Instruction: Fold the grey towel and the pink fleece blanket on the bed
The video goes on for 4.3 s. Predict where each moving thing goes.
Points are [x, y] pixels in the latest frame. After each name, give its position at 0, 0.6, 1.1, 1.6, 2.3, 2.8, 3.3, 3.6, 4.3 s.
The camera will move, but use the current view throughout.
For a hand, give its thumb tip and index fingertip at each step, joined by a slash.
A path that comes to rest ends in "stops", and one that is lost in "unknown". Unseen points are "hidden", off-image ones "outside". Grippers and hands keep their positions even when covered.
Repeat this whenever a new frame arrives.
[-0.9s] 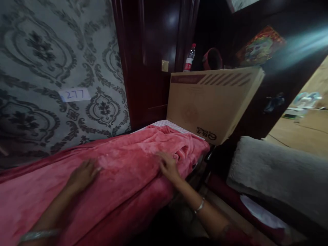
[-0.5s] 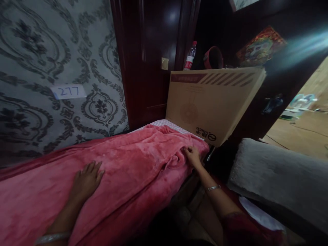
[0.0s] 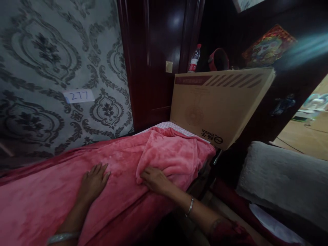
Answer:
pink fleece blanket: [110, 186] [112, 185] [111, 181] [106, 186] [88, 204] [88, 207] [97, 209] [96, 215] [104, 206]
left hand: [106, 172]/[106, 165] [106, 172]/[106, 164] [106, 172]/[105, 164] [114, 169]/[113, 163] [111, 190]/[112, 186] [97, 183]/[96, 178] [111, 188]/[109, 182] [111, 199]/[114, 194] [114, 206]/[118, 205]
right hand: [143, 179]/[140, 181] [193, 157]/[196, 151] [190, 146]/[192, 150] [171, 115]/[174, 117] [157, 141]/[156, 141] [176, 154]/[178, 157] [132, 155]/[136, 154] [125, 145]/[126, 146] [123, 199]/[113, 200]

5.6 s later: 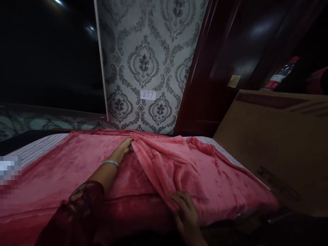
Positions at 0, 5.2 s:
left hand: [139, 139]/[139, 140] [149, 214]/[154, 208]

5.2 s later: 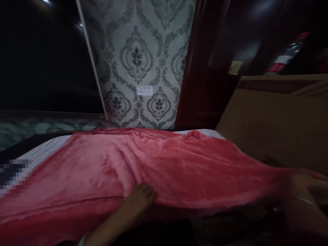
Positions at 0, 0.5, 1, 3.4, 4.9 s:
pink fleece blanket: [141, 174] [137, 174] [140, 172] hidden [134, 176]
left hand: [151, 207]/[156, 201] [146, 207]/[151, 193] [38, 211]/[31, 209] unknown

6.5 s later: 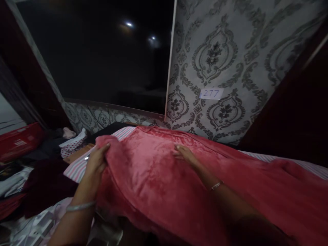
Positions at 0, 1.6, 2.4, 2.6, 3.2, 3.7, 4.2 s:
pink fleece blanket: [190, 181] [202, 190] [202, 191] [202, 191] [205, 189] [207, 191] [208, 191]
left hand: [112, 144]/[110, 142] [209, 233]/[224, 231] [219, 238]/[235, 238] [223, 244]/[238, 242] outside/[239, 242] outside/[241, 243] outside/[242, 242]
right hand: [175, 146]/[173, 145] [209, 152]/[210, 146] [214, 158]/[217, 149] [219, 161]/[221, 151] [225, 183]/[229, 190] [229, 190]/[236, 202] [230, 208]/[242, 222]

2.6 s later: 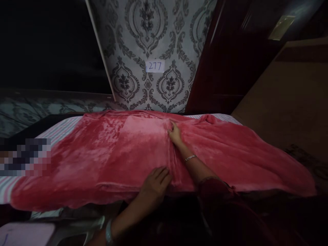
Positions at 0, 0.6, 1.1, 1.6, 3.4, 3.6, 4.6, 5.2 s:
pink fleece blanket: [154, 156] [154, 154] [156, 154] [156, 154] [149, 154] [145, 152] [135, 157] [136, 158]
right hand: [167, 130]/[168, 122] [169, 144]/[172, 148] [171, 147]/[176, 153] [171, 159]/[178, 164] [143, 131]/[139, 122] [143, 130]/[141, 124] [120, 124]/[116, 118] [123, 126]/[126, 121]

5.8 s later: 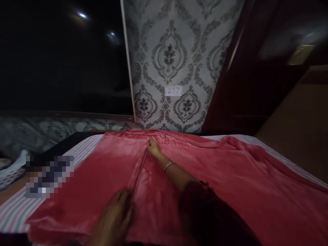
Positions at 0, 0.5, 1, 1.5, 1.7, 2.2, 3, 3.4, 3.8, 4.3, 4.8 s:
pink fleece blanket: [161, 188] [169, 182] [169, 182] [169, 182] [169, 182] [169, 182] [169, 182] [169, 182] [178, 177] [172, 172] [167, 171]
left hand: [129, 202]/[133, 194] [155, 166]/[159, 159] [169, 157]/[167, 149] [171, 157]/[169, 149] [171, 157]/[169, 149] [177, 161]/[176, 156] [214, 229]/[220, 216] [208, 222]/[213, 216] [214, 217]/[212, 218] [207, 200]/[211, 198] [189, 211]/[201, 212]

